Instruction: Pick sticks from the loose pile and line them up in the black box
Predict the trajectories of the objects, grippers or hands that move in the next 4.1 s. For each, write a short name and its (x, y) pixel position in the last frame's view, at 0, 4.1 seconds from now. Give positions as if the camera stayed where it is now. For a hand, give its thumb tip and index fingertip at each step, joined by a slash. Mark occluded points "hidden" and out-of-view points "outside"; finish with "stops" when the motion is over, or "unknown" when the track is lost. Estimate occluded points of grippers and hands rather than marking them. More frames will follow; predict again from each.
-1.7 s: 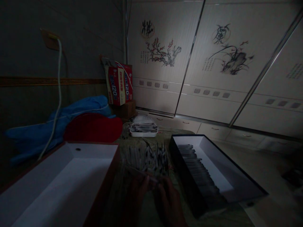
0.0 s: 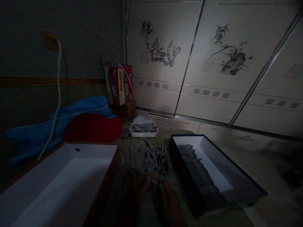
translucent pen-like stick: (143, 175) (187, 164)
left hand: (149, 174)/(149, 170) (141, 165)/(144, 166)
right hand: (160, 187)/(155, 191) (197, 172)/(189, 168)

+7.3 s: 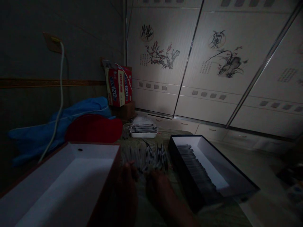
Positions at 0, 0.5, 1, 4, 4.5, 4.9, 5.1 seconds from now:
right hand: (154, 183)/(148, 181) (150, 180)/(145, 179) (153, 179)/(151, 176) (166, 178)/(162, 172) (159, 191)/(153, 190) (161, 182)/(160, 182) (162, 183)/(159, 181)

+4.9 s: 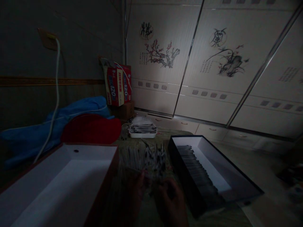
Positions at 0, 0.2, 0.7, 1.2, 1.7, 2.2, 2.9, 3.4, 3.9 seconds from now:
translucent pen-like stick: (139, 173) (140, 173) (142, 174) (143, 174) (143, 174) (143, 175) (144, 175) (144, 175) (171, 169)
left hand: (146, 173)/(144, 172) (148, 173)/(146, 174) (150, 181)/(147, 178) (154, 177)/(153, 178) (154, 177)/(152, 178) (152, 178)/(152, 178) (152, 178)/(152, 181) (152, 178)/(153, 179) (153, 180)/(153, 175)
right hand: (160, 186)/(159, 185) (161, 186)/(158, 184) (161, 187)/(159, 186) (160, 186)/(159, 187) (162, 188)/(159, 185) (161, 188)/(156, 190) (161, 189)/(156, 190) (160, 189)/(156, 191) (173, 182)/(170, 176)

